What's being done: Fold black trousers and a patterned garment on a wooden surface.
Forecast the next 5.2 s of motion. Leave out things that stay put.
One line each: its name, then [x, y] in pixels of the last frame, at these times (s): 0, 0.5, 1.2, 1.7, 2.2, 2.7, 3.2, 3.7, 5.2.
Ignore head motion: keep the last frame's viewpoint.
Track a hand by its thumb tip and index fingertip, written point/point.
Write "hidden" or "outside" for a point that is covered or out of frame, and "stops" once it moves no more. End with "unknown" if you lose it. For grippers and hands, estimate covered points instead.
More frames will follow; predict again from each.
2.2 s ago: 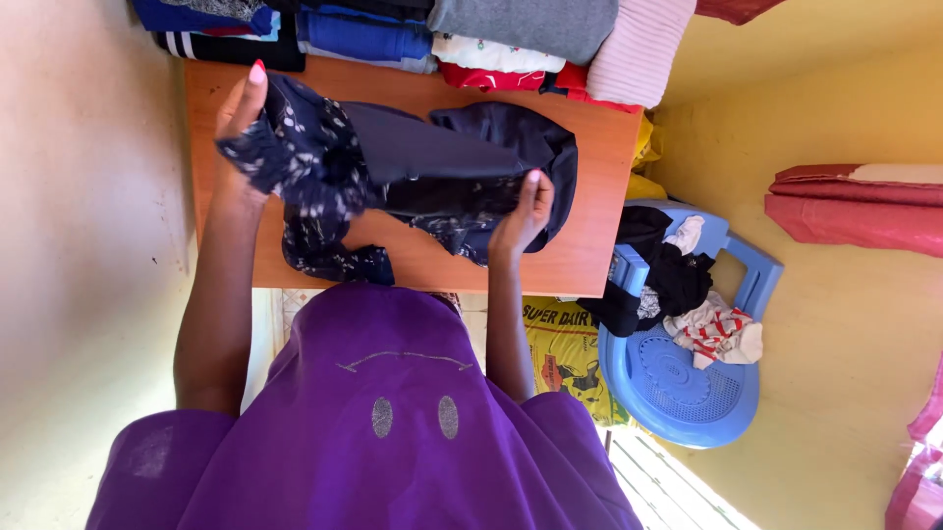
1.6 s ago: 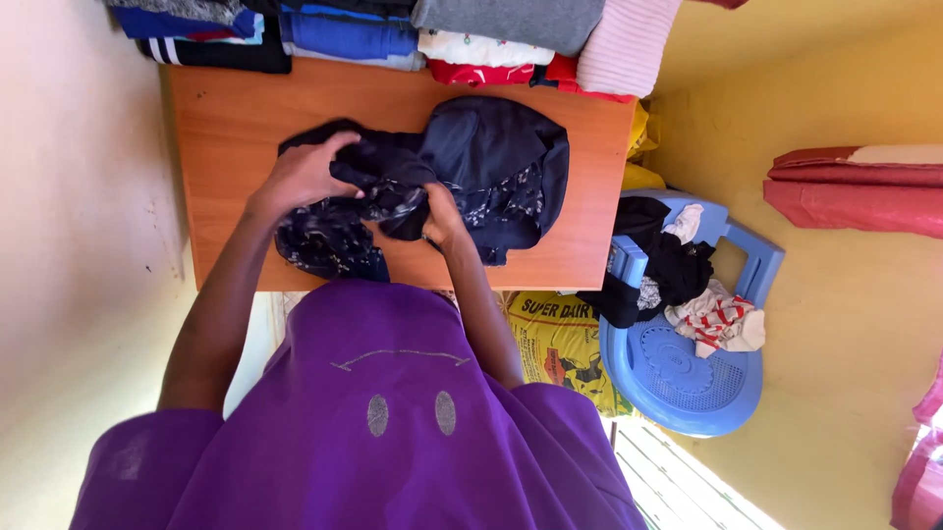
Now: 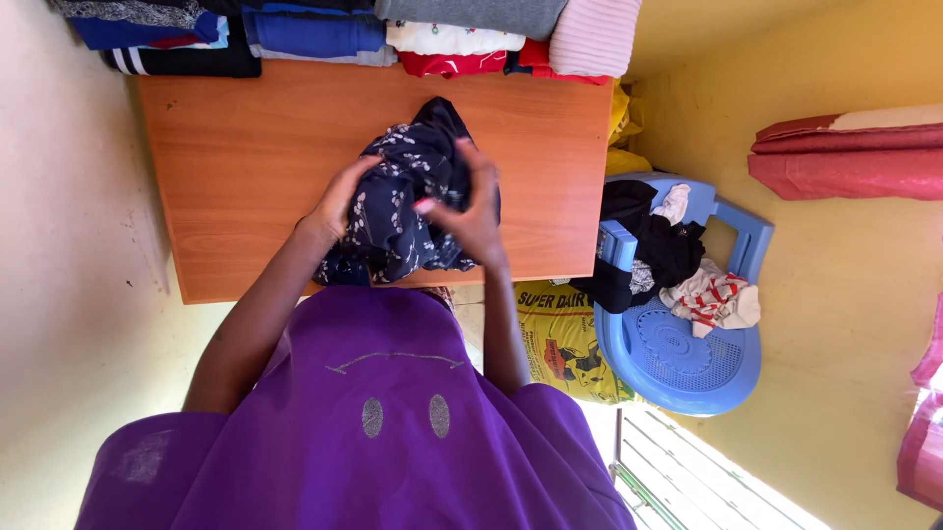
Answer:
navy floral-patterned garment: [410, 199] [384, 196] [388, 190] [400, 190] [393, 198] [397, 202] [374, 199] [373, 198] [366, 212]
left hand: [377, 156]/[400, 164] [319, 155]/[346, 156] [369, 207]/[356, 144] [353, 179]/[372, 179] [357, 189]/[358, 176] [378, 166]/[405, 170] [325, 185]/[348, 188] [332, 167]/[355, 171] [340, 138]/[352, 149]
right hand: [432, 187]/[472, 139] [517, 169]/[501, 171] [431, 173]/[419, 164] [429, 194]/[443, 164] [453, 182]/[433, 174] [403, 217]/[412, 191] [422, 211]/[421, 191] [438, 207]/[410, 192] [427, 220]/[422, 211]

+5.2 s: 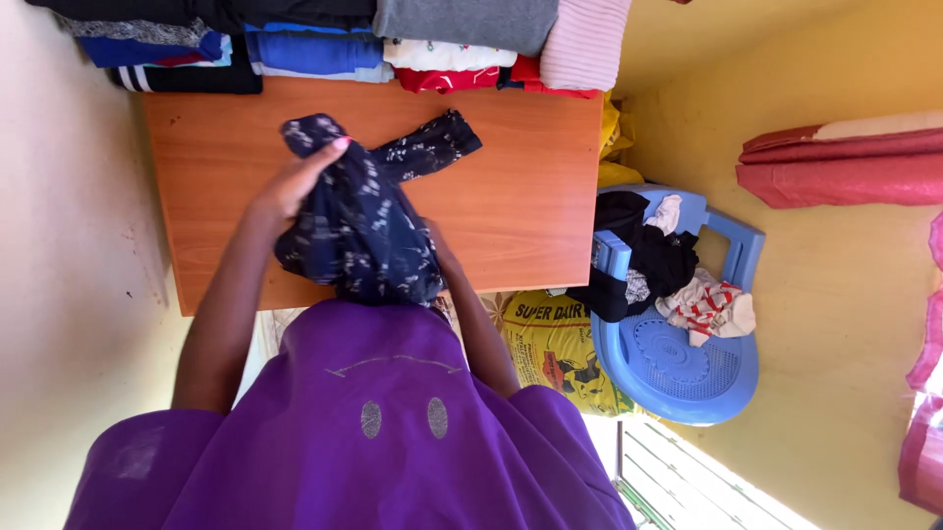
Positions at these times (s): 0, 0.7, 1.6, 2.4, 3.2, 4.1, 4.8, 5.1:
navy floral-patterned garment: [362, 218] [398, 178] [447, 186] [411, 190] [413, 190] [410, 195] [419, 192] [410, 188]
left hand: [339, 143]/[350, 154] [358, 129]/[370, 103] [361, 197]/[362, 186] [404, 257]/[397, 206] [346, 147]/[387, 168] [369, 187]/[374, 173] [380, 185]/[395, 188] [371, 207]/[370, 177]
right hand: [423, 226]/[418, 218] [406, 218]/[425, 183] [606, 174]/[605, 163] [405, 202]/[421, 177] [384, 202]/[402, 178] [404, 208]/[428, 170] [400, 223]/[392, 195] [423, 199]/[413, 188]

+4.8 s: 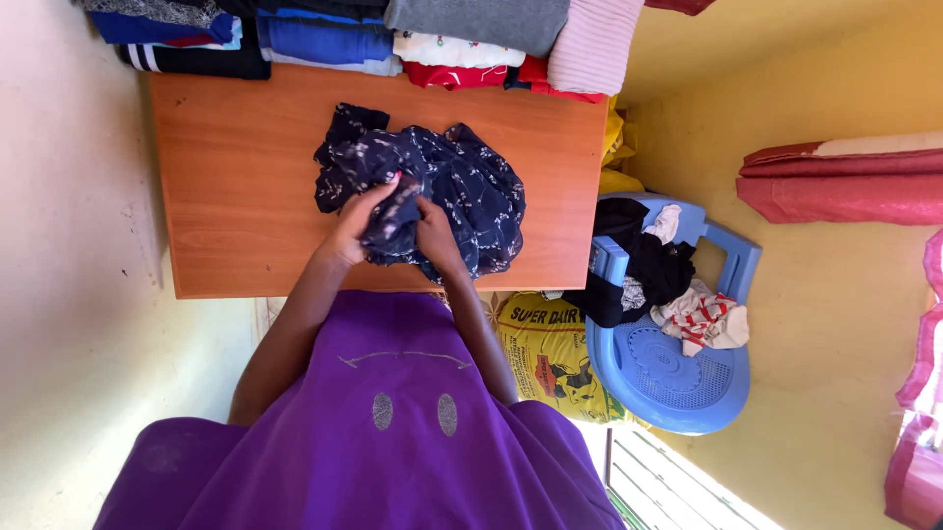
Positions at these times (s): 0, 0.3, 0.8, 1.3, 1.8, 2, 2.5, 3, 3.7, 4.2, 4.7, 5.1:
left hand: [389, 183]/[404, 186] [380, 204]/[380, 175] [397, 209]/[395, 179] [373, 176]/[376, 162] [378, 167]/[394, 165] [372, 171]/[386, 179] [388, 183]/[398, 190] [386, 176]/[403, 173] [417, 219]/[408, 185] [387, 199]/[403, 201] [404, 205]/[392, 187] [410, 203]/[406, 184]
right hand: [407, 222]/[401, 193] [431, 199]/[421, 187] [438, 182]/[423, 170] [388, 219]/[406, 189] [434, 189]/[413, 179] [412, 200]/[420, 177] [423, 227]/[408, 207] [460, 212]/[465, 199] [433, 211]/[440, 194] [434, 210]/[423, 201] [437, 196]/[421, 177] [424, 198]/[442, 169]

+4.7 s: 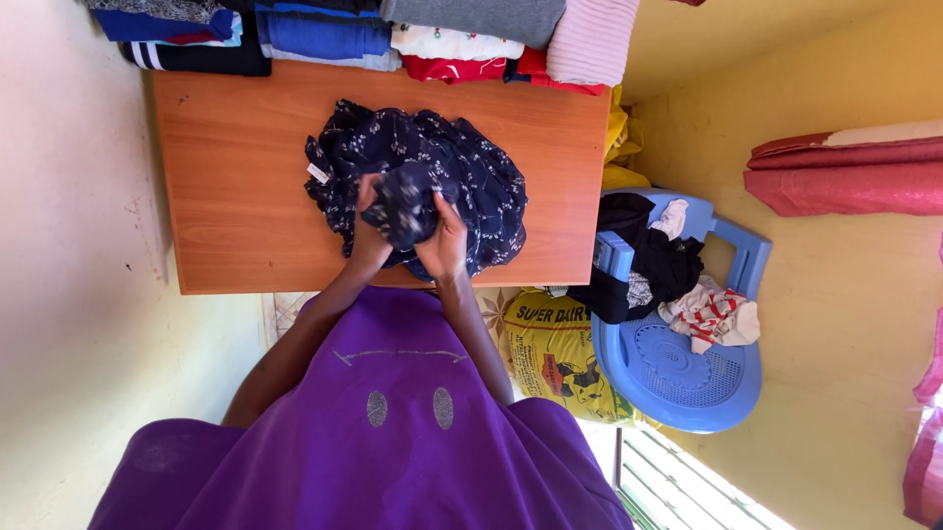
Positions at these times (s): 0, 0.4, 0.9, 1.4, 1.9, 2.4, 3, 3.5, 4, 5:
navy floral-patterned garment: [420, 185] [425, 187] [417, 192] [425, 195] [421, 185] [445, 187] [440, 184] [424, 183] [418, 181] [411, 181]
left hand: [407, 205]/[395, 187] [412, 201]/[408, 183] [401, 221]/[401, 224] [344, 198]/[332, 195] [371, 178]/[366, 158] [401, 188]/[401, 169] [403, 122]/[405, 125] [374, 158]/[380, 166] [331, 125]/[330, 97] [384, 186]/[391, 176]
right hand: [439, 195]/[423, 176] [427, 198]/[444, 168] [419, 202]/[428, 166] [387, 225]/[417, 184] [392, 198]/[403, 162] [522, 153]/[519, 149] [397, 183]/[416, 174] [525, 130]/[532, 135] [460, 165]/[447, 155] [428, 181]/[433, 162]

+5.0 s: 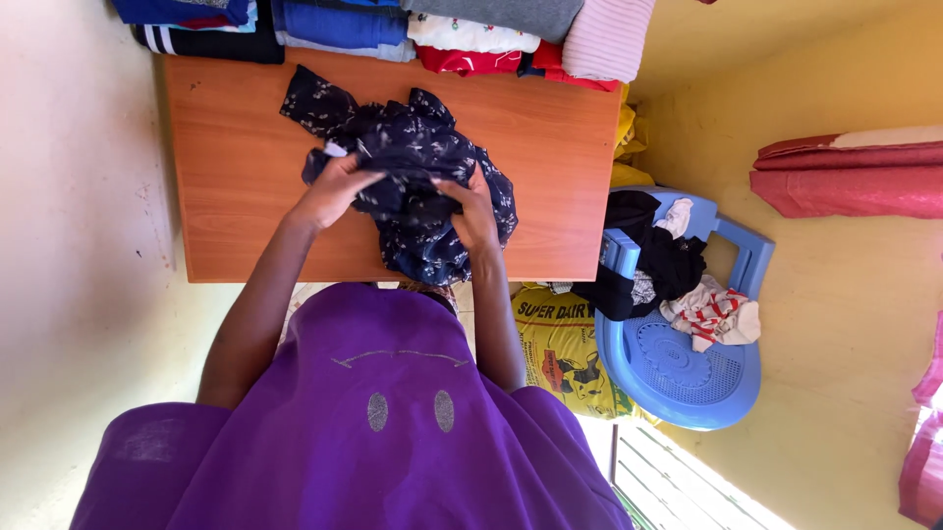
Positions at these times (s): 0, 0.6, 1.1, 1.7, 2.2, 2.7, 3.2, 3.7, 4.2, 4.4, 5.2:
left hand: [392, 180]/[399, 171] [394, 177]/[378, 150] [308, 120]/[328, 128] [341, 173]/[335, 167] [350, 165]/[362, 161] [358, 161]/[372, 160] [390, 187]/[384, 188] [373, 170]/[374, 185] [351, 165]/[364, 171] [385, 189]/[381, 176] [377, 195]/[387, 189]
right hand: [437, 177]/[443, 158] [436, 181]/[423, 176] [412, 220]/[434, 181] [435, 174]/[419, 164] [433, 186]/[413, 176] [420, 188]/[402, 181] [421, 209]/[421, 175] [411, 201]/[411, 186] [402, 201]/[401, 192] [418, 200]/[416, 184] [434, 183]/[417, 177]

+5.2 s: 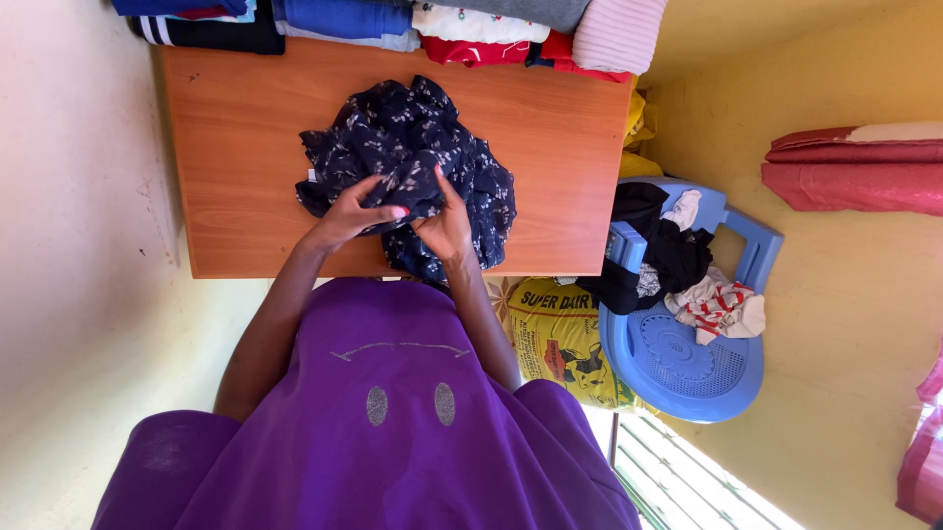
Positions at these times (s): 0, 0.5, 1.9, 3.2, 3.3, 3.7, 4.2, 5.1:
navy floral-patterned garment: [413, 171] [415, 176] [410, 171] [410, 176] [411, 175] [412, 177] [405, 180] [397, 193]
left hand: [380, 188]/[390, 181] [361, 163]/[373, 166] [336, 164]/[345, 166] [362, 176]/[362, 157] [378, 186]/[375, 158] [385, 196]/[376, 184] [208, 141]/[204, 128] [330, 183]/[333, 193]
right hand: [438, 175]/[420, 168] [435, 187]/[416, 182] [416, 186]/[407, 177] [425, 180]/[400, 174] [434, 177]/[405, 170] [412, 207]/[397, 182] [453, 194]/[461, 181] [473, 157]/[482, 151]

